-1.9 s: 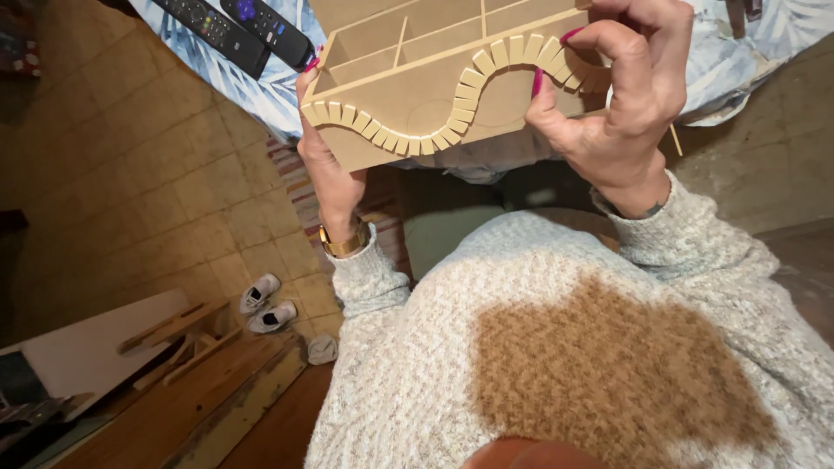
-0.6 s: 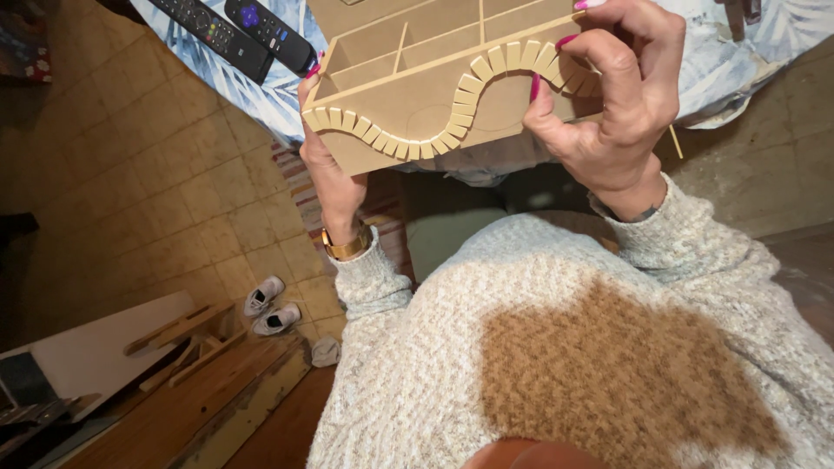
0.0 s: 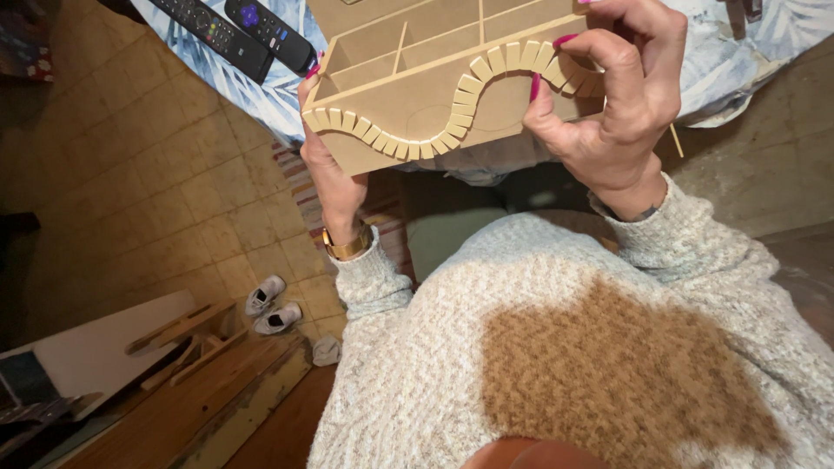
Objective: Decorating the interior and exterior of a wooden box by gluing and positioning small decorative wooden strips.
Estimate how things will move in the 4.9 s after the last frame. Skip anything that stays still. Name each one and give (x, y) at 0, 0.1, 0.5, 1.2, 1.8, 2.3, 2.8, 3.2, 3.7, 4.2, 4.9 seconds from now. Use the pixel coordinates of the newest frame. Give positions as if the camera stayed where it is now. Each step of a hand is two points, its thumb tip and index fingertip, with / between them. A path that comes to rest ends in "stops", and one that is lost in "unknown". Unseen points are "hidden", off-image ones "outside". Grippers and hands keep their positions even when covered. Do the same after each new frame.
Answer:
right hand: (533, 77)/(572, 43) (534, 77)/(573, 43) (534, 78)/(573, 43) (534, 78)/(576, 46) (536, 85)/(589, 45) (535, 82)/(586, 51) (538, 84)/(585, 52) (540, 89)/(585, 51) (548, 89)/(586, 51) (541, 94)/(595, 47) (546, 88)/(586, 55)

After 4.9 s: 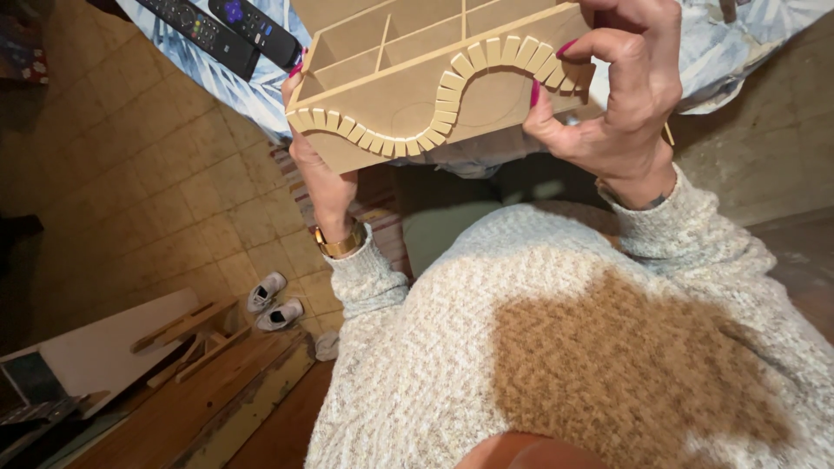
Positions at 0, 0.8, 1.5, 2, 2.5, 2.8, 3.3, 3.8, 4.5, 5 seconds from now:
wooden box with dividers: (434, 77) (434, 78) (435, 81) (435, 81) (443, 104) (444, 118) (440, 96) (440, 87) stops
left hand: (358, 118)/(301, 76) (360, 120)/(304, 77) (362, 123)/(307, 82) (363, 124)/(307, 79) (362, 128)/(309, 94) (357, 136)/(334, 120) (362, 131)/(314, 95) (359, 124)/(320, 85) (356, 122)/(314, 79) (363, 124)/(317, 80)
right hand: (540, 79)/(579, 44) (540, 81)/(582, 50) (544, 83)/(579, 48) (543, 95)/(592, 45) (546, 114)/(589, 62) (558, 114)/(597, 47) (566, 126)/(616, 31) (555, 91)/(596, 42) (572, 102)/(618, 34) (567, 89)/(612, 42)

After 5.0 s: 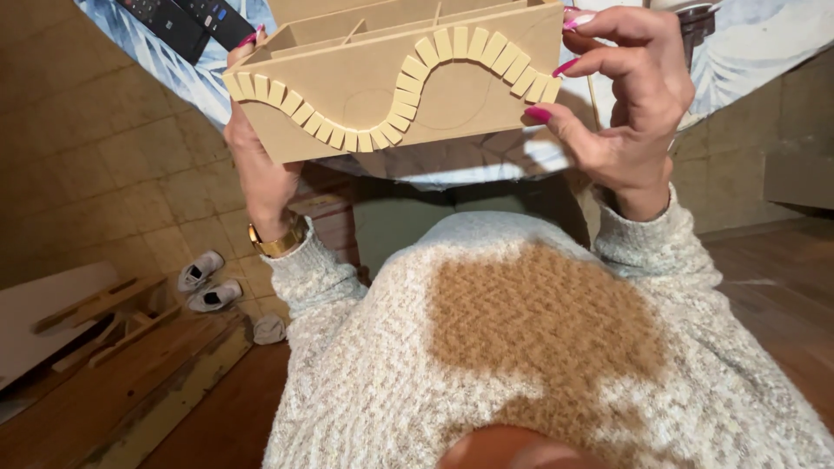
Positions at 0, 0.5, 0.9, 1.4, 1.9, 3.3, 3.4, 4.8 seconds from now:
small wooden strip: (551, 90) (551, 93) (595, 86) hidden hidden hidden hidden hidden
left hand: (309, 104)/(257, 45) (308, 104)/(259, 53) (293, 97)/(253, 51) (312, 104)/(256, 43) (311, 106)/(260, 50) (309, 113)/(262, 60) (310, 109)/(258, 51) (307, 123)/(274, 77)
right hand: (526, 98)/(575, 58) (527, 107)/(574, 65) (602, 88)/(620, 56) (581, 100)/(607, 63) (521, 96)/(569, 64) (528, 104)/(581, 61) (533, 110)/(579, 72) (545, 107)/(578, 75)

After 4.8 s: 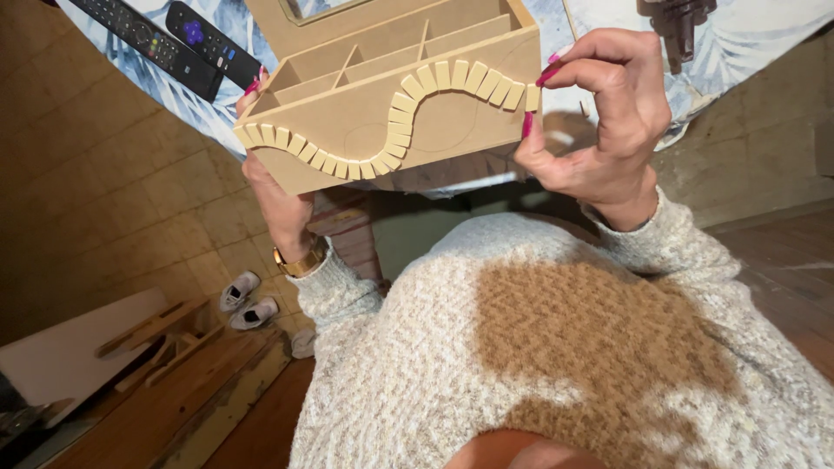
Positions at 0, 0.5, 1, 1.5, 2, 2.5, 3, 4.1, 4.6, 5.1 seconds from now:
left hand: (308, 147)/(273, 108) (305, 150)/(281, 119) (304, 148)/(281, 122) (305, 146)/(278, 117) (301, 144)/(271, 109) (309, 133)/(261, 92) (303, 143)/(278, 113) (307, 142)/(276, 110) (306, 143)/(282, 118) (312, 146)/(273, 105)
right hand: (533, 109)/(558, 76) (529, 108)/(560, 75) (532, 109)/(557, 77) (528, 108)/(556, 77) (541, 131)/(560, 101) (530, 114)/(555, 70) (532, 108)/(557, 73) (537, 109)/(561, 74) (511, 122)/(552, 77) (515, 114)/(550, 80)

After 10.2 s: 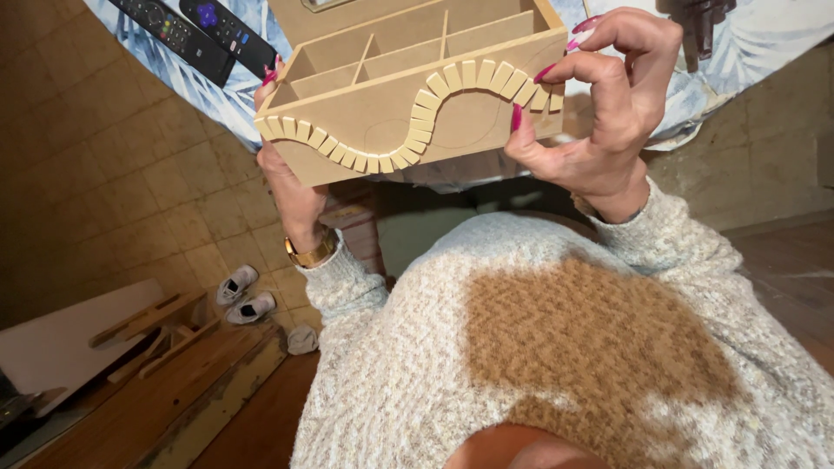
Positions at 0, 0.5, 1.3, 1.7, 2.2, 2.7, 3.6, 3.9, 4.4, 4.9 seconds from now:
wooden box with dividers: (414, 90) (412, 85) (417, 84) (416, 86) (417, 88) (419, 88) (469, 113) (446, 125) (457, 115) (431, 79)
left hand: (330, 129)/(273, 81) (314, 117)/(268, 69) (325, 118)/(284, 81) (326, 120)/(280, 81) (334, 122)/(285, 83) (334, 122)/(285, 83) (346, 131)/(351, 127) (349, 141)/(315, 121) (353, 133)/(330, 125) (335, 112)/(290, 73)
right hand: (513, 106)/(558, 73) (511, 99)/(560, 61) (510, 92)/(554, 58) (509, 93)/(555, 61) (509, 95)/(554, 65) (512, 97)/(558, 67) (709, 107)/(691, 86) (623, 85)/(601, 88) (621, 85)/(592, 76) (607, 82)/(622, 81)

